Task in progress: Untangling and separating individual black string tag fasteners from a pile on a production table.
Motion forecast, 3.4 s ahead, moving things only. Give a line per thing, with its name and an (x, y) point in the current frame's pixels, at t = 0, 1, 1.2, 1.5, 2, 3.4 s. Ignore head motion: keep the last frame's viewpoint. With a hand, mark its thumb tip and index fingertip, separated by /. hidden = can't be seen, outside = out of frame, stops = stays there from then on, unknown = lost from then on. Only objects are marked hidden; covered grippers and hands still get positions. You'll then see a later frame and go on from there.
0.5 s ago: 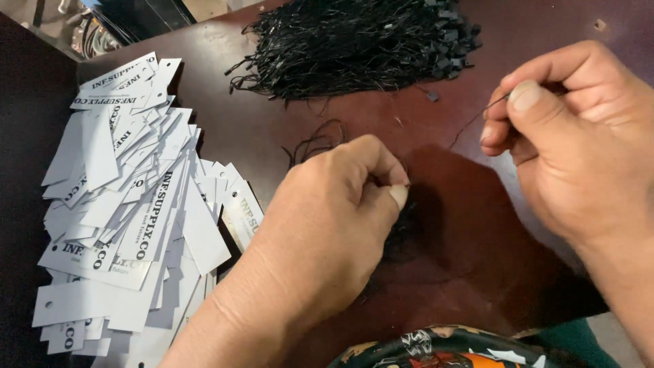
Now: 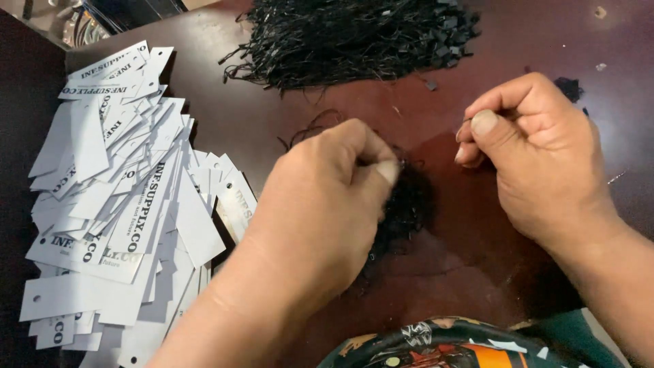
single black string tag fastener: hidden hidden (407, 120) (397, 125) (390, 124) hidden
left hand: (382, 169)/(387, 189) (408, 144)/(433, 123) (301, 146)/(319, 141) (277, 150)/(292, 146) (264, 145)/(266, 157) (266, 48)/(264, 58)
right hand: (479, 115)/(474, 114) (497, 98)/(496, 99) (508, 97)/(510, 91) (503, 111)/(501, 97) (490, 111)/(502, 97) outside

